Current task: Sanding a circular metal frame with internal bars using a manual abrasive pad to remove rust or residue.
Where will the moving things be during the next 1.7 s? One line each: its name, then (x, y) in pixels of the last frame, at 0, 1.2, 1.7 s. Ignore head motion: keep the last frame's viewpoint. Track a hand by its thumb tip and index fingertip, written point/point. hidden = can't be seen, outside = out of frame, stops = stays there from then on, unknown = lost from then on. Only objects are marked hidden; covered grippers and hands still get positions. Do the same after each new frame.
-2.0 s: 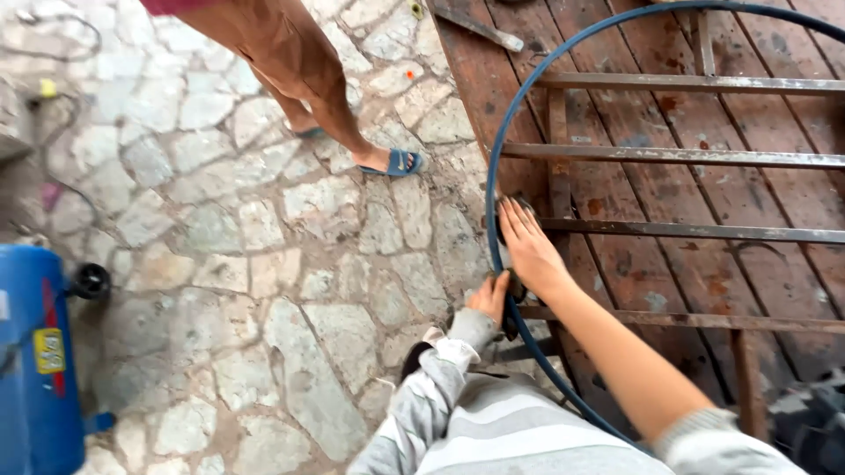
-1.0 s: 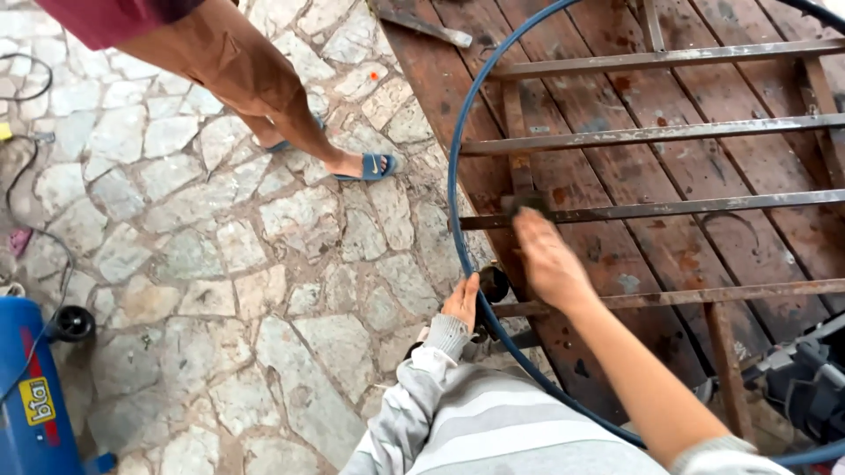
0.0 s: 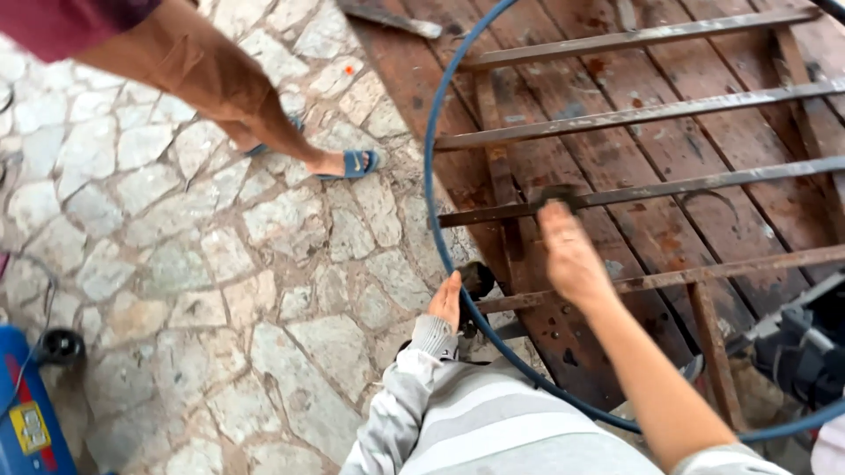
dark abrasive sanding pad: (557, 202) (581, 177) (605, 192)
left hand: (458, 269)/(448, 277) (442, 274)/(441, 278) (440, 274)/(439, 280)
right hand: (550, 246)/(543, 216) (578, 219)/(573, 185) (588, 233)/(582, 199)

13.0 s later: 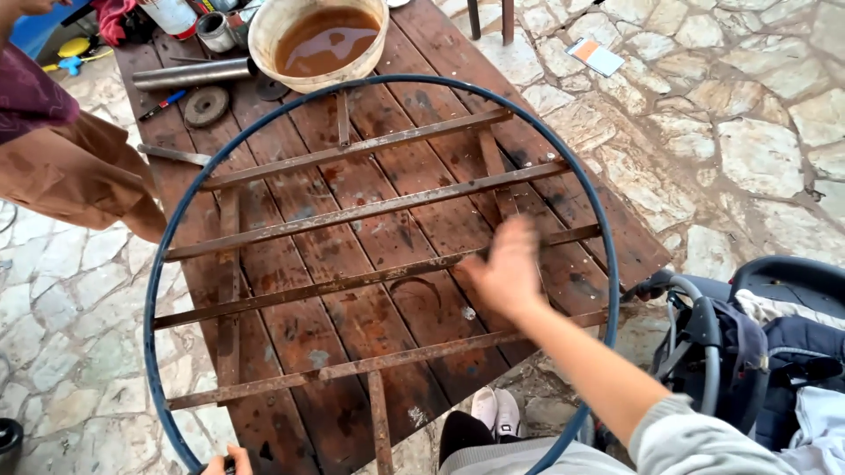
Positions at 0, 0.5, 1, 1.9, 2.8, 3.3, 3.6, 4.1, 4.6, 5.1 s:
dark abrasive sanding pad: hidden hidden hidden hidden (550, 238) (565, 238) (521, 246) (572, 233) (563, 233) (565, 246)
right hand: (460, 259)/(507, 223) (489, 239)/(531, 206) (495, 246)/(550, 216) (468, 249)/(511, 209) (511, 268)/(549, 199) (539, 249)/(580, 215) (498, 264)/(514, 227) (555, 249)/(573, 212) (527, 244)/(563, 214) (544, 262)/(569, 224)

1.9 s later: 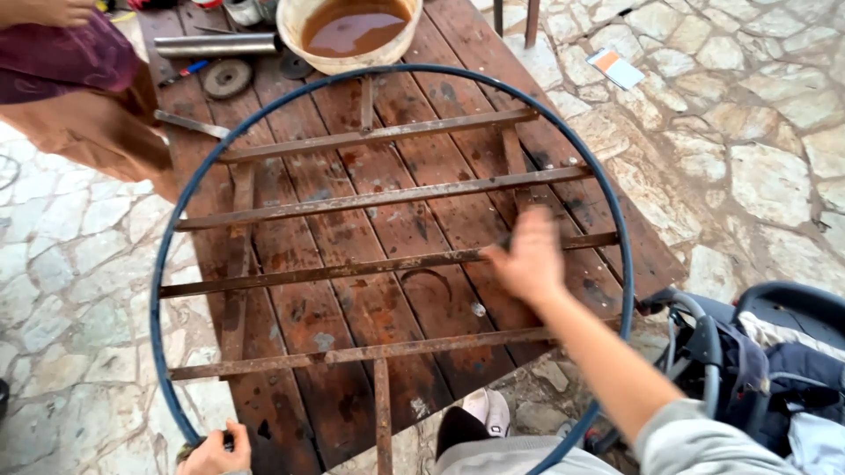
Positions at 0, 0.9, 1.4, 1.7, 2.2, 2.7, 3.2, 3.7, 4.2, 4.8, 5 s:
dark abrasive sanding pad: hidden (559, 243) (574, 244) (530, 248) (580, 241) (572, 240) (573, 252) hidden hidden (507, 259) (578, 247)
left hand: (227, 420)/(230, 445) (229, 412)/(228, 434) (238, 411)/(241, 433) (233, 415)/(238, 430) (236, 412)/(240, 431) (237, 416)/(239, 426) (225, 420)/(229, 433) (216, 416)/(223, 445) (217, 423)/(226, 443) stops
right hand: (479, 246)/(524, 211) (518, 270)/(561, 205) (547, 252)/(591, 224) (505, 264)/(525, 229) (562, 255)/(583, 221) (535, 247)/(573, 221) (550, 266)/(579, 231) (537, 262)/(542, 218) (516, 262)/(543, 233) (479, 273)/(506, 238) (556, 241)/(594, 227)

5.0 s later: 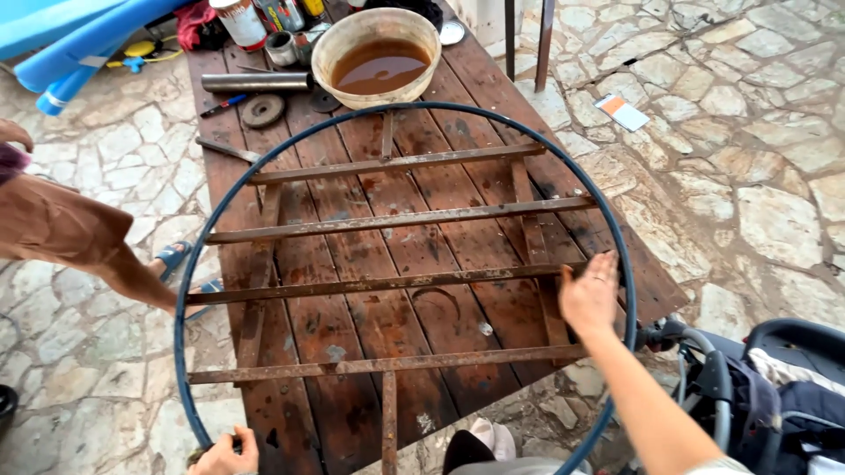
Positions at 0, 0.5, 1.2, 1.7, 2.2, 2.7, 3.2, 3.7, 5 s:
dark abrasive sanding pad: (585, 272) hidden hidden (559, 257) (626, 246) (521, 275) hidden hidden (521, 271)
left hand: (236, 428)/(239, 451) (238, 426)/(237, 452) (247, 421)/(245, 446) (250, 412)/(249, 439) (239, 428)/(238, 449) stops
right hand: (564, 266)/(600, 254) (506, 298)/(511, 258) (555, 292)/(544, 256) (545, 268)/(573, 245) (627, 245)/(636, 230) (493, 300)/(511, 264) (566, 297)/(567, 264) (569, 286)/(589, 257) (522, 311)/(511, 270)

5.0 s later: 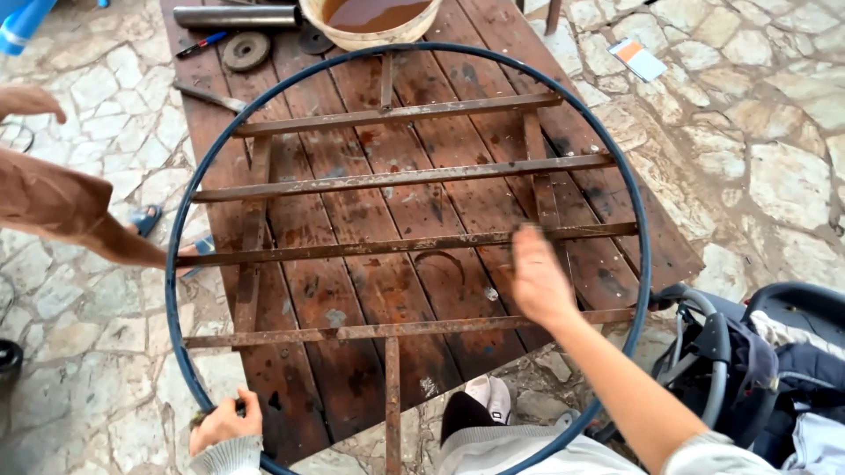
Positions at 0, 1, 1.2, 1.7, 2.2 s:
dark abrasive sanding pad: (528, 234) (524, 234) (582, 228) (547, 246) (556, 250)
left hand: (242, 389)/(239, 416) (232, 386)/(234, 407) (237, 387)/(238, 414) (238, 387)/(238, 405) (245, 376)/(248, 401)
right hand: (528, 275)/(517, 232) (496, 253)/(520, 220) (564, 237)/(599, 214) (558, 243)/(540, 229) (581, 251)/(572, 241)

